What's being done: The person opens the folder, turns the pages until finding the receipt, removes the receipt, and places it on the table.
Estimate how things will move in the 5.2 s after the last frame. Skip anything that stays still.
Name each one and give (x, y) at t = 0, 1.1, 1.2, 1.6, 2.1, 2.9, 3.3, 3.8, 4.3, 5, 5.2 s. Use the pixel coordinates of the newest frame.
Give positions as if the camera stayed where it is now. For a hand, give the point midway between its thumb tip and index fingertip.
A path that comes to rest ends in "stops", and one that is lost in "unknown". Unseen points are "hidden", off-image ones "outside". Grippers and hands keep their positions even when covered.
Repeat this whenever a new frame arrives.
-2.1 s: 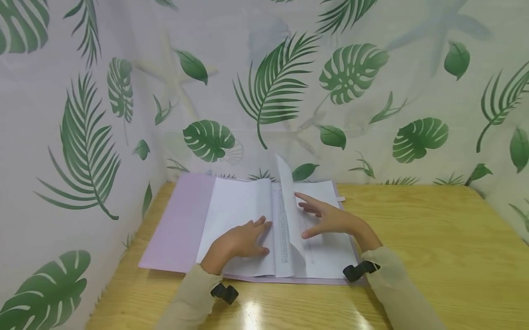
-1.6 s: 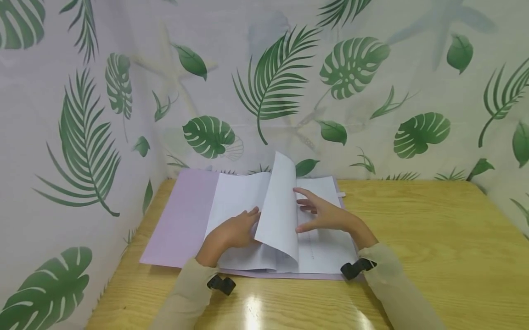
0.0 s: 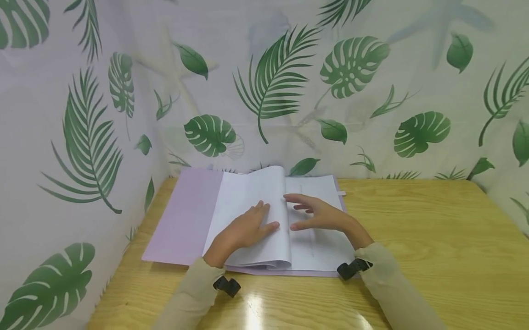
white printed page: (261, 214) (248, 215) (246, 215) (240, 217) stops
left hand: (281, 209) (284, 219) (282, 219) (279, 217) (280, 221) stops
right hand: (293, 208) (308, 196) (314, 193) (332, 189) (336, 194) (333, 194) (334, 193) (333, 191) (334, 186) stops

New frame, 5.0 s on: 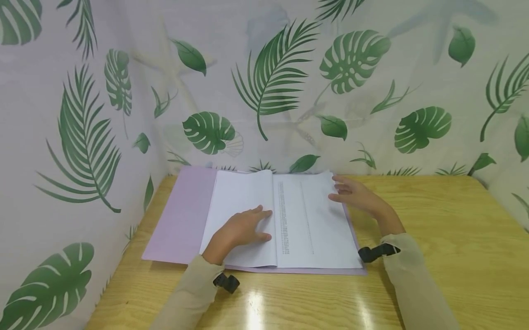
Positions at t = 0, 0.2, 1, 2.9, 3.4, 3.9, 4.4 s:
white printed page: (312, 218) (311, 218) (306, 214) (273, 209) (273, 212) (271, 212) (260, 212)
right hand: (333, 185) (334, 183) (327, 192) (295, 204) (294, 206) stops

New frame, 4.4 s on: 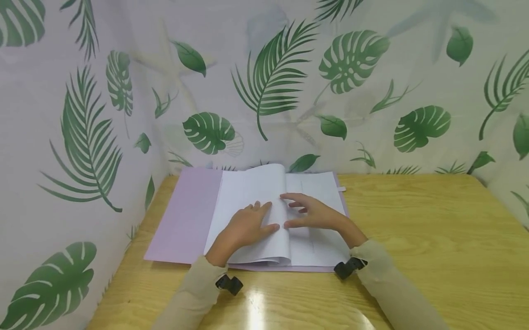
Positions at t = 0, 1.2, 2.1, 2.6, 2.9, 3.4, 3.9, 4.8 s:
white printed page: (260, 212) (247, 213) (242, 216) stops
left hand: (282, 210) (278, 214) (273, 214) stops
right hand: (290, 206) (331, 181) (334, 189) (335, 189) (335, 187) (336, 179) (338, 179) (327, 195)

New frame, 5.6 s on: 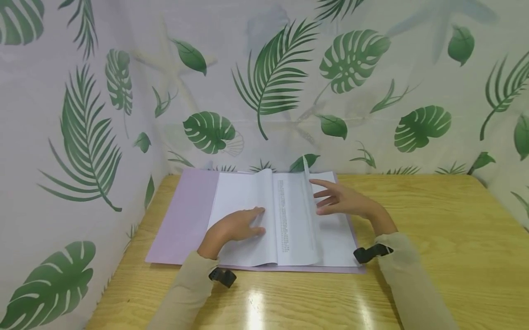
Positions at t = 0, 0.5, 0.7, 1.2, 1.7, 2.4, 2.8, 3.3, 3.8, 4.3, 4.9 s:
white printed page: (307, 213) (302, 209) (299, 210) (291, 212) (288, 214) (281, 212) (269, 210) (260, 212) (255, 213) (251, 214) (248, 215)
right hand: (317, 194) (311, 197) (308, 198) (300, 200) (297, 201) (296, 196) (295, 195) (294, 196) (308, 188) (326, 184) (332, 191)

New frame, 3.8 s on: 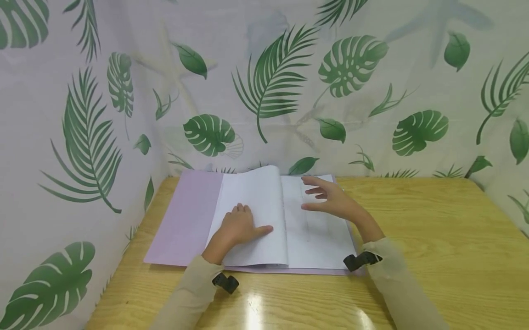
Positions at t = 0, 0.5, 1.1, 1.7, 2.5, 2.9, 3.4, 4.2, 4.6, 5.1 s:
white printed page: (314, 221) (314, 221) (314, 221) (314, 221) (314, 221) (314, 221) (314, 212) (311, 207) stops
right hand: (307, 191) (325, 186) (330, 193) (330, 194) (331, 195) (330, 192) (332, 182) (332, 181) (328, 187) (333, 195)

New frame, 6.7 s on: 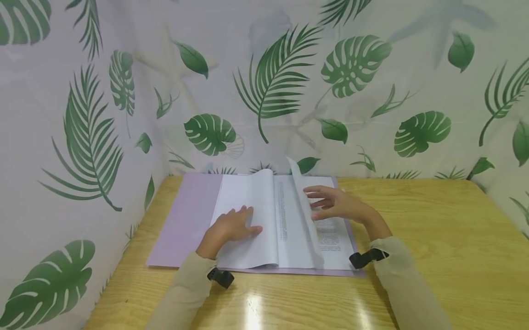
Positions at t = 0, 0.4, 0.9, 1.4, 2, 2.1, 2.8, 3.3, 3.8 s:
white printed page: (303, 212) (296, 212) (289, 213) (286, 214) (280, 216) (280, 216) (264, 213) (258, 213) (256, 215)
right hand: (312, 200) (307, 204) (300, 204) (297, 205) (296, 206) (295, 205) (294, 200) stops

